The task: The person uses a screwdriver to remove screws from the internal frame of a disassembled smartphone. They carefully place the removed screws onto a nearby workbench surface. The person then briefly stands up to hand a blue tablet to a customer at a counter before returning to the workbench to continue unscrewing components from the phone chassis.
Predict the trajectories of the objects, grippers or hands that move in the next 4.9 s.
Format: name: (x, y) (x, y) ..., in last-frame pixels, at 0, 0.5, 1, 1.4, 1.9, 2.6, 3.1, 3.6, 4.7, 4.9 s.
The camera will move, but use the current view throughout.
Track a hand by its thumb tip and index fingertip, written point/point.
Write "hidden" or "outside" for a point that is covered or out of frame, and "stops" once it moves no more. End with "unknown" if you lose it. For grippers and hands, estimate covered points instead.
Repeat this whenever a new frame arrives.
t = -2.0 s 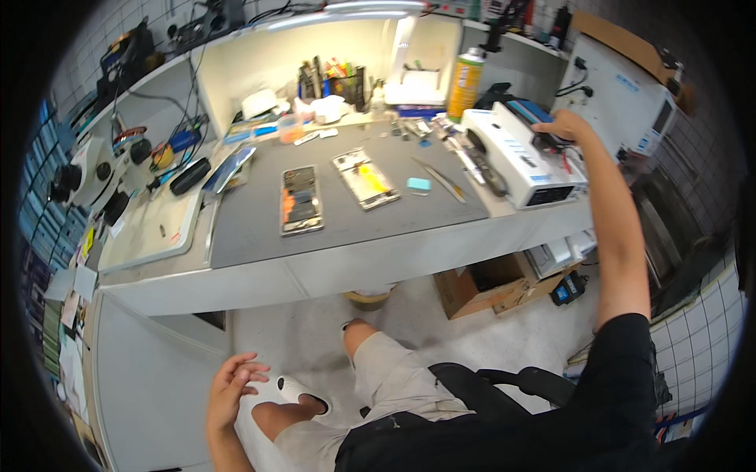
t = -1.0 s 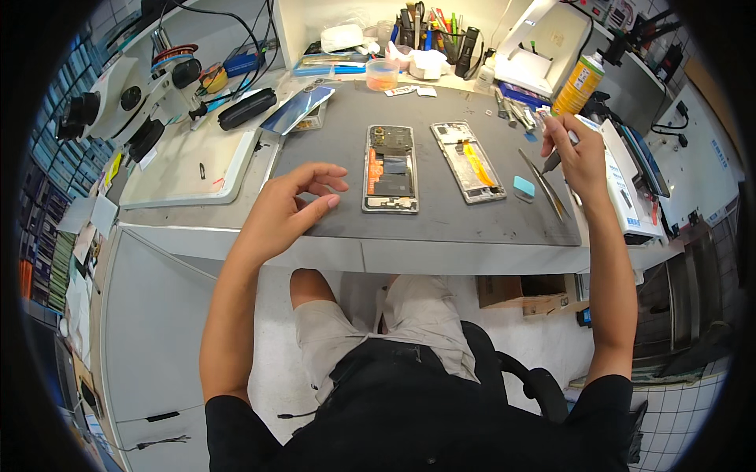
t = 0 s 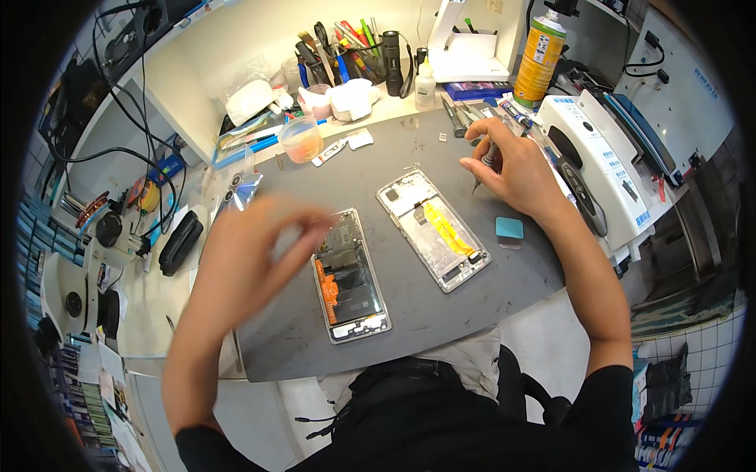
gray precision screwdriver: (487, 163) (498, 160) (497, 165) (513, 160) (438, 297) (443, 292) (436, 295) (414, 283) (398, 300) (392, 295)
left hand: (324, 237)/(331, 219) (404, 145)/(405, 139) (385, 91)/(365, 90) (261, 227)/(258, 224) (371, 324)/(370, 317) (372, 321)/(371, 314) (380, 319)/(378, 311) (364, 316)/(383, 305) (377, 313)/(378, 307) (371, 331)/(377, 323)
right hand: (467, 164)/(475, 138) (480, 164)/(488, 136) (482, 176)/(484, 136) (490, 175)/(496, 124) (420, 321)/(440, 253) (429, 312)/(455, 244) (427, 313)/(441, 253) (407, 298)/(389, 257) (413, 304)/(362, 291) (408, 303)/(361, 285)

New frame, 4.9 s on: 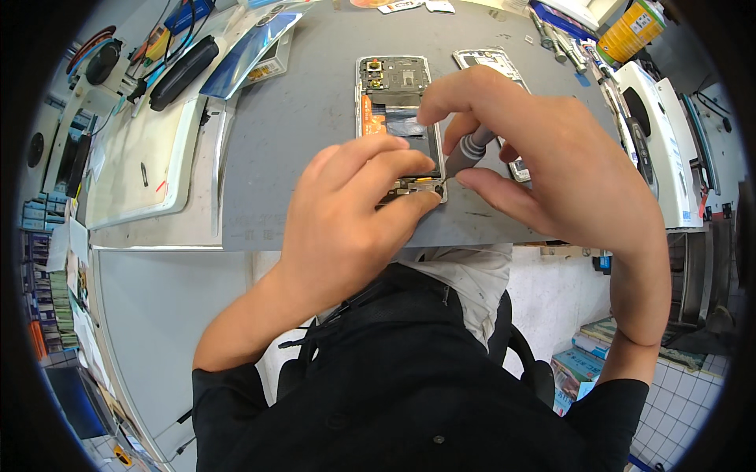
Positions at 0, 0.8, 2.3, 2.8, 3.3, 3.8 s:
gray precision screwdriver: (469, 151) (478, 154) hidden (484, 182) (478, 162) (461, 155)
left hand: (408, 204)/(422, 193) (394, 211)/(426, 193) (397, 216)/(414, 195) (387, 218)/(425, 191) stops
right hand: (479, 173)/(438, 119) (499, 165)/(480, 107) (455, 201)/(462, 187) (473, 182)/(490, 173) (457, 182)/(466, 167) (449, 183)/(456, 167)

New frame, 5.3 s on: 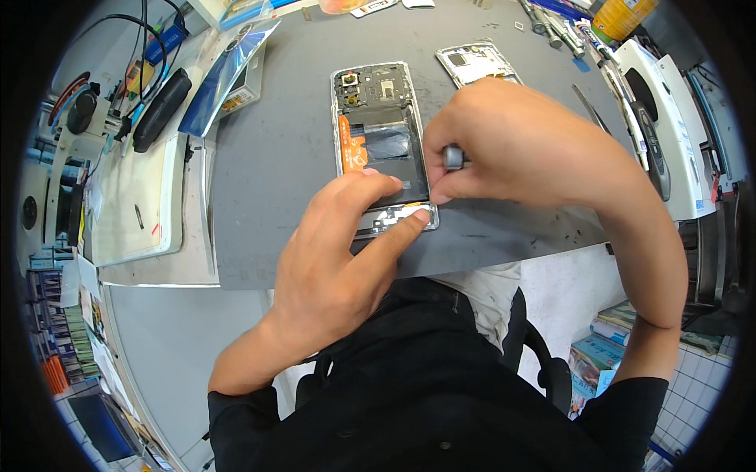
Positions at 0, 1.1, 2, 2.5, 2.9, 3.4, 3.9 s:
gray precision screwdriver: (454, 157) hidden hidden (525, 198) (551, 135) (546, 161) (539, 162)
left hand: (380, 243)/(415, 212) (392, 232)/(412, 214) (406, 290)/(409, 283) (377, 244)/(381, 231) (384, 187)/(377, 178) (393, 199)/(387, 183) (389, 195)/(381, 175)
right hand: (446, 183)/(452, 171) (457, 182)/(464, 175) (444, 321)/(454, 297) (490, 213)/(508, 185) (527, 151)/(581, 86) (523, 183)/(592, 103) (507, 194)/(586, 114)

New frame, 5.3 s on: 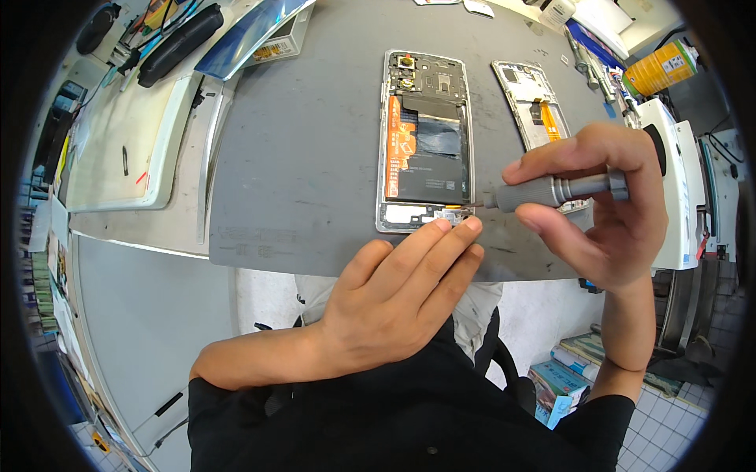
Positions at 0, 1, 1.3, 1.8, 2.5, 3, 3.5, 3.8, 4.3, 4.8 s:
gray precision screwdriver: (541, 192) (596, 202) (602, 202) (623, 199) (636, 192) (647, 186) (604, 230) (625, 177) (604, 165) (600, 171)
tiny screw: hidden hidden hidden hidden hidden hidden hidden (462, 161) (480, 161) (481, 157)
left hand: (439, 287)/(466, 245) (427, 230)/(415, 242) (438, 200)/(451, 202) (481, 37)/(472, 28) (516, 42)/(515, 39) (530, 26)/(526, 22) (462, 29)/(459, 20) (452, 159)/(443, 144) (465, 171)/(455, 154) (468, 165)/(457, 150)
right hand: (522, 210)/(563, 152) (568, 216)/(621, 174) (568, 216)/(615, 174) (596, 207)/(641, 172) (615, 194)/(659, 171) (629, 184)/(673, 173) (562, 253)/(602, 206) (602, 185)/(660, 139) (587, 173)/(659, 118) (577, 183)/(654, 129)

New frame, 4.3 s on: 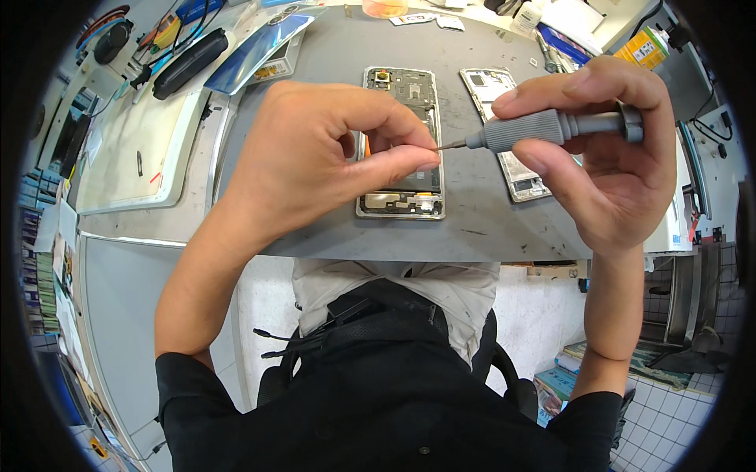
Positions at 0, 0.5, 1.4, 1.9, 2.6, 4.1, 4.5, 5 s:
gray precision screwdriver: (537, 130) (534, 135) (495, 175) (482, 159) (484, 178) (602, 219) stops
tiny screw: (438, 149) (440, 146) (443, 198) (441, 199) (437, 198) hidden hidden hidden
left hand: (426, 158)/(417, 145) (429, 153)/(420, 142) (421, 190)/(425, 187) (387, 240)/(425, 213) (390, 239)/(426, 208) (492, 45)/(493, 43) (486, 50)/(483, 47) (504, 1)/outside
right hand: (529, 143)/(577, 76) (521, 153)/(570, 85) (485, 197)/(489, 152) (473, 183)/(468, 133) (469, 217)/(480, 150) (578, 227)/(599, 201) (577, 228)/(602, 200) (577, 232)/(596, 193)

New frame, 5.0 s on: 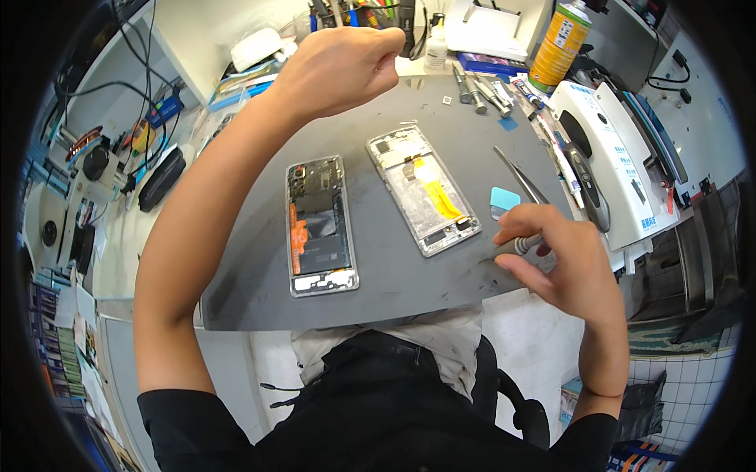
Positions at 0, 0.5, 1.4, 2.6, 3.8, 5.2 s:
gray precision screwdriver: (520, 245) (402, 196) (344, 249) (341, 245) (340, 249) (557, 231)
tiny screw: hidden (337, 229) (324, 269) hidden hidden hidden
left hand: (386, 60)/(376, 54) (325, 236)/(323, 226) (323, 273)/(321, 266) (297, 295)/(309, 280) (318, 317)/(323, 306) (413, 97)/(409, 98)
right hand: (504, 265)/(507, 224) (403, 204)/(389, 119) (355, 258)/(302, 218) (367, 265)/(315, 231) (340, 263)/(319, 237) (529, 238)/(551, 188)

